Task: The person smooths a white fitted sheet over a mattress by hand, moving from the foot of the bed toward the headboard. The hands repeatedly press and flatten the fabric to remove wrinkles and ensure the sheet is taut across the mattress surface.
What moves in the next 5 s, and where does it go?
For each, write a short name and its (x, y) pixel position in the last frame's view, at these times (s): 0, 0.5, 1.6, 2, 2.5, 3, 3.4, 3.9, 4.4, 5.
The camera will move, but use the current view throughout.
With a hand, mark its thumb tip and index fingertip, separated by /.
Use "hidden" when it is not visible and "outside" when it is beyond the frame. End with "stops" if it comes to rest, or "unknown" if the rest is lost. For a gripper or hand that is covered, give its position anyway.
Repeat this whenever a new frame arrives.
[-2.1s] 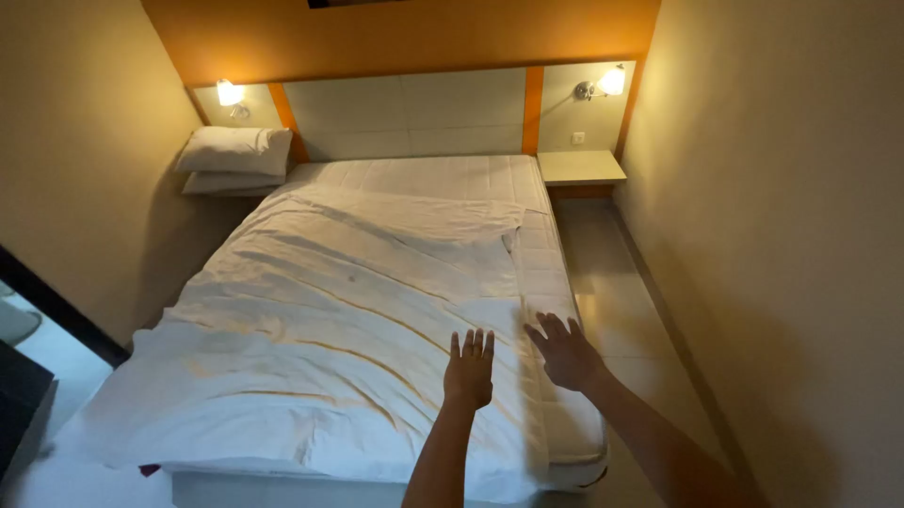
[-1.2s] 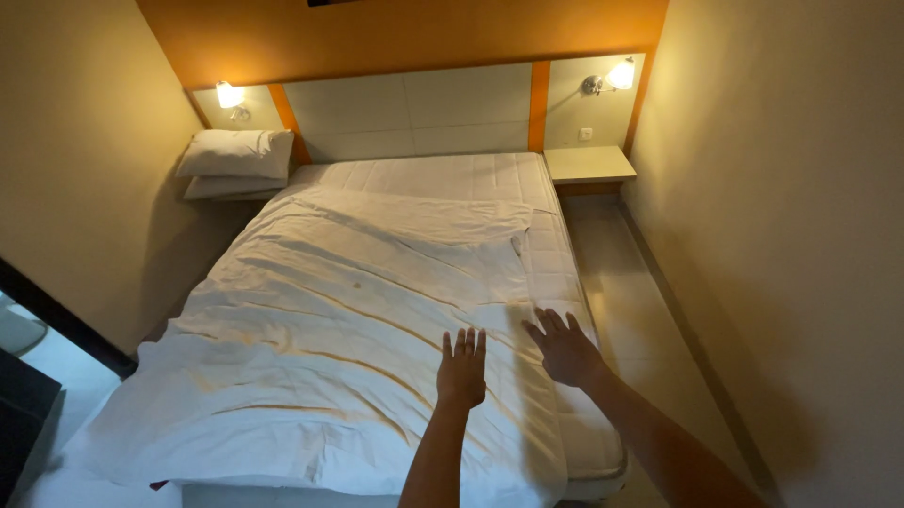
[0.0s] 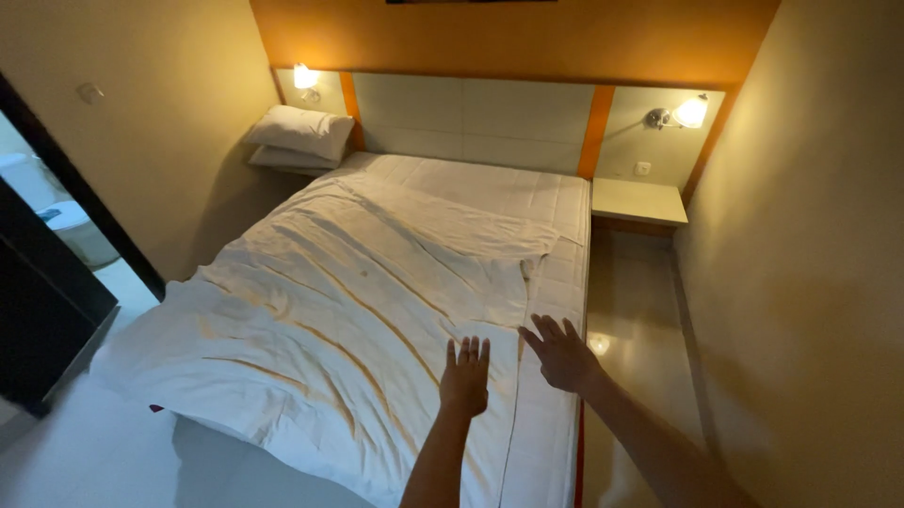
left hand: (480, 385)/(483, 339) (475, 380)/(481, 336) (534, 375)/(536, 333) (577, 386)/(570, 340) (558, 376)/(553, 328) (520, 384)/(516, 337) (512, 374)/(506, 331) (532, 348)/(522, 310) (548, 332)/(534, 295) (538, 320)/(526, 281)
right hand: (547, 360)/(524, 326) (545, 361)/(521, 328) (615, 358)/(587, 324) (644, 351)/(619, 322) (627, 348)/(600, 316) (591, 348)/(566, 319) (583, 334)/(555, 309) (592, 303)/(565, 283) (596, 287)/(569, 268) (593, 278)/(567, 259)

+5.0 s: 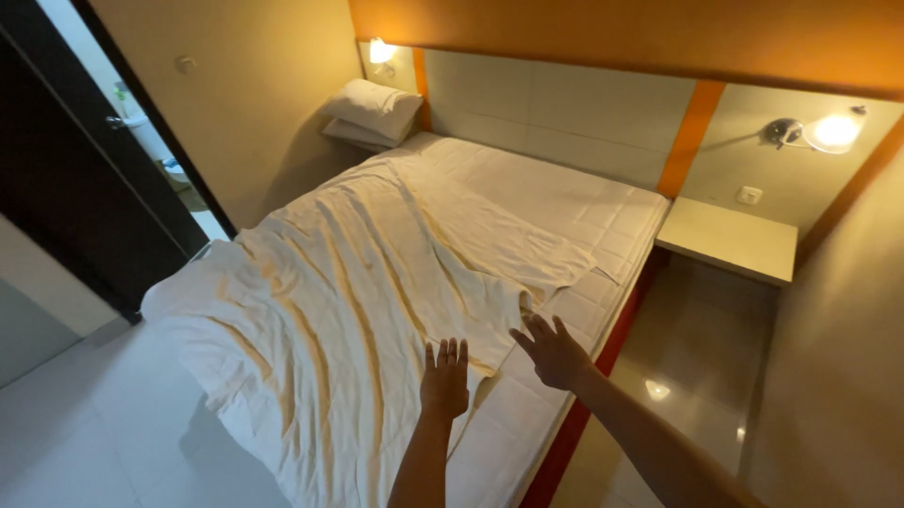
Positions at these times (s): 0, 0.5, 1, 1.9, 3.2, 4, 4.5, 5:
left hand: (463, 389)/(461, 340) (485, 364)/(485, 322) (544, 336)/(540, 298) (508, 327)/(506, 289) (564, 282)/(554, 248) (549, 276)/(534, 240) (549, 256)/(538, 229) (576, 234)/(564, 209)
right hand: (539, 360)/(514, 326) (566, 344)/(541, 311) (610, 306)/(585, 277) (582, 296)/(561, 271) (617, 250)/(595, 227) (600, 234)/(578, 212) (606, 208)/(580, 195) (618, 195)/(594, 181)

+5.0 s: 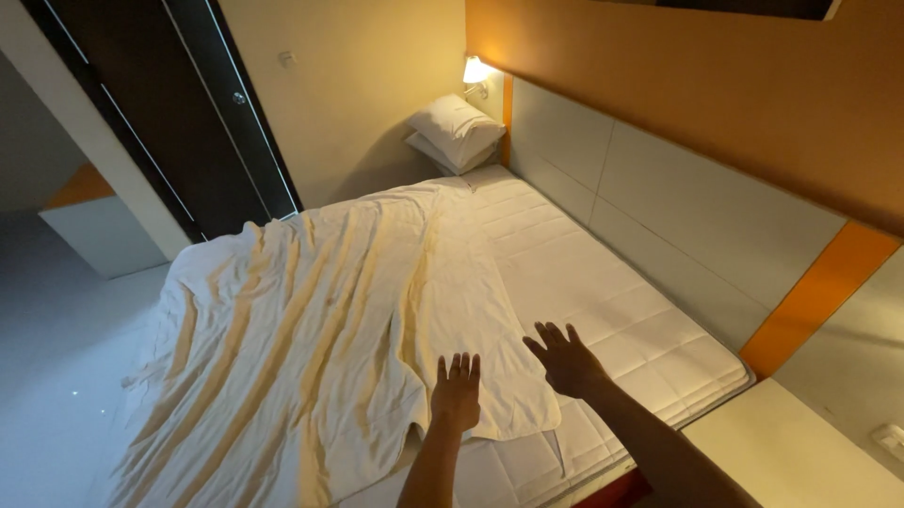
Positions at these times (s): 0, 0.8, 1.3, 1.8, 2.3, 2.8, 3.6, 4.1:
left hand: (470, 396)/(473, 355) (443, 381)/(443, 338) (432, 361)/(423, 320) (458, 362)/(445, 325) (445, 378)/(429, 344) (437, 386)/(422, 350) (470, 388)/(449, 355) (481, 365)/(463, 335)
right hand: (551, 371)/(527, 335) (532, 352)/(508, 319) (513, 319)/(489, 292) (524, 303)/(497, 285) (514, 319)/(485, 301) (508, 329)/(479, 309) (540, 341)/(512, 324) (533, 336)/(515, 311)

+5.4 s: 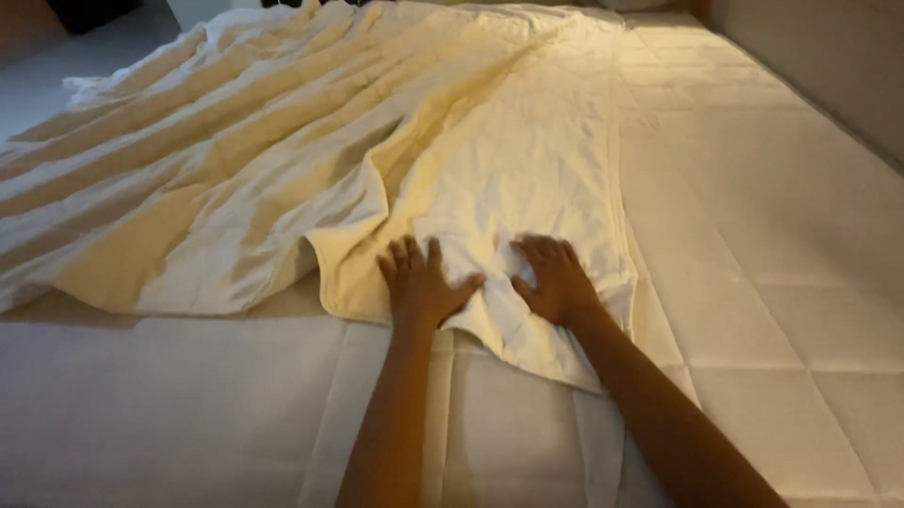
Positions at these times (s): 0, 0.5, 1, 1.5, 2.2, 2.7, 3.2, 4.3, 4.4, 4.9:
left hand: (482, 278)/(428, 237) (477, 286)/(433, 251) (494, 312)/(444, 271) (511, 327)/(454, 284) (489, 312)/(454, 270) (438, 322)/(414, 280) (449, 331)/(421, 288) (504, 349)/(465, 302) stops
right hand: (514, 281)/(517, 242) (519, 296)/(511, 257) (545, 316)/(531, 279) (561, 333)/(544, 293) (523, 311)/(517, 273) (476, 335)/(476, 292) (499, 346)/(493, 302) (554, 360)/(537, 311) (557, 362)/(539, 312) (550, 359)/(532, 309)

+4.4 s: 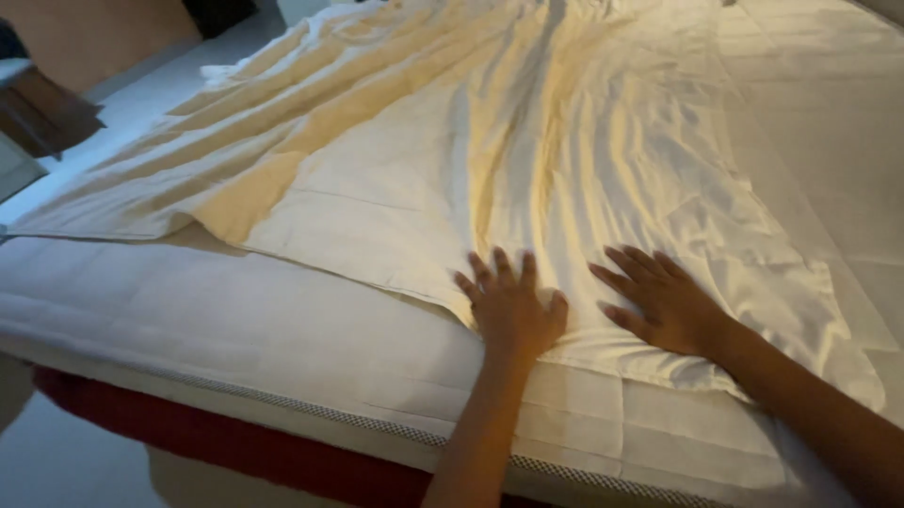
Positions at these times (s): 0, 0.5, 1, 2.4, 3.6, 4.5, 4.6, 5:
left hand: (559, 296)/(525, 252) (553, 295)/(520, 253) (547, 288)/(515, 252) (438, 263)/(414, 233) (448, 293)/(415, 261) (483, 287)/(460, 254) stops
right hand: (609, 314)/(596, 266) (604, 313)/(589, 266) (598, 308)/(590, 267) (488, 275)/(487, 244) (506, 298)/(507, 267) (563, 277)/(567, 247) stops

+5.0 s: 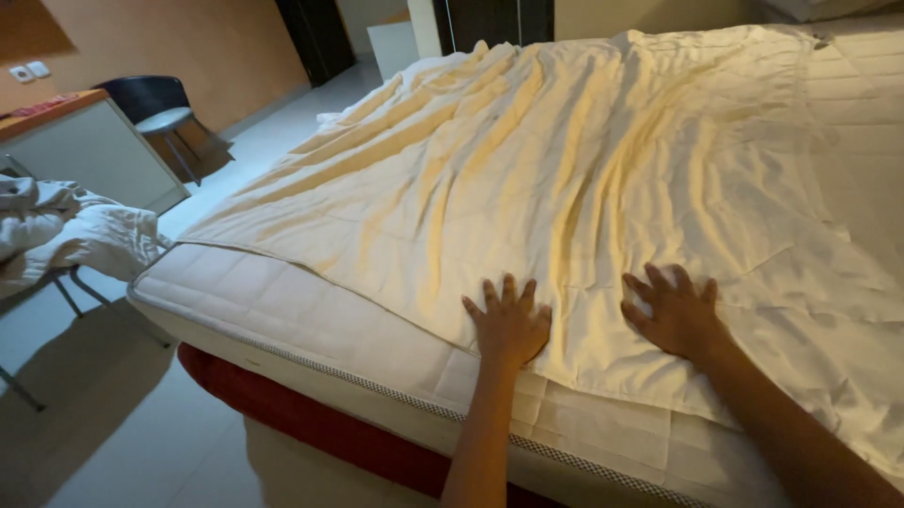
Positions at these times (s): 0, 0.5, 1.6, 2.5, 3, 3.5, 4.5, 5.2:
left hand: (548, 311)/(529, 282) (586, 318)/(562, 281) (626, 336)/(598, 300) (478, 298)/(456, 270) (479, 298)/(457, 272) (479, 299)/(458, 274) (479, 309)/(457, 283) (487, 324)/(461, 296)
right hand: (625, 310)/(630, 278) (623, 310)/(630, 277) (660, 321)/(659, 286) (535, 309)/(527, 282) (534, 312)/(525, 287) (531, 312)/(528, 284) (526, 330)/(520, 299) (539, 350)/(532, 316)

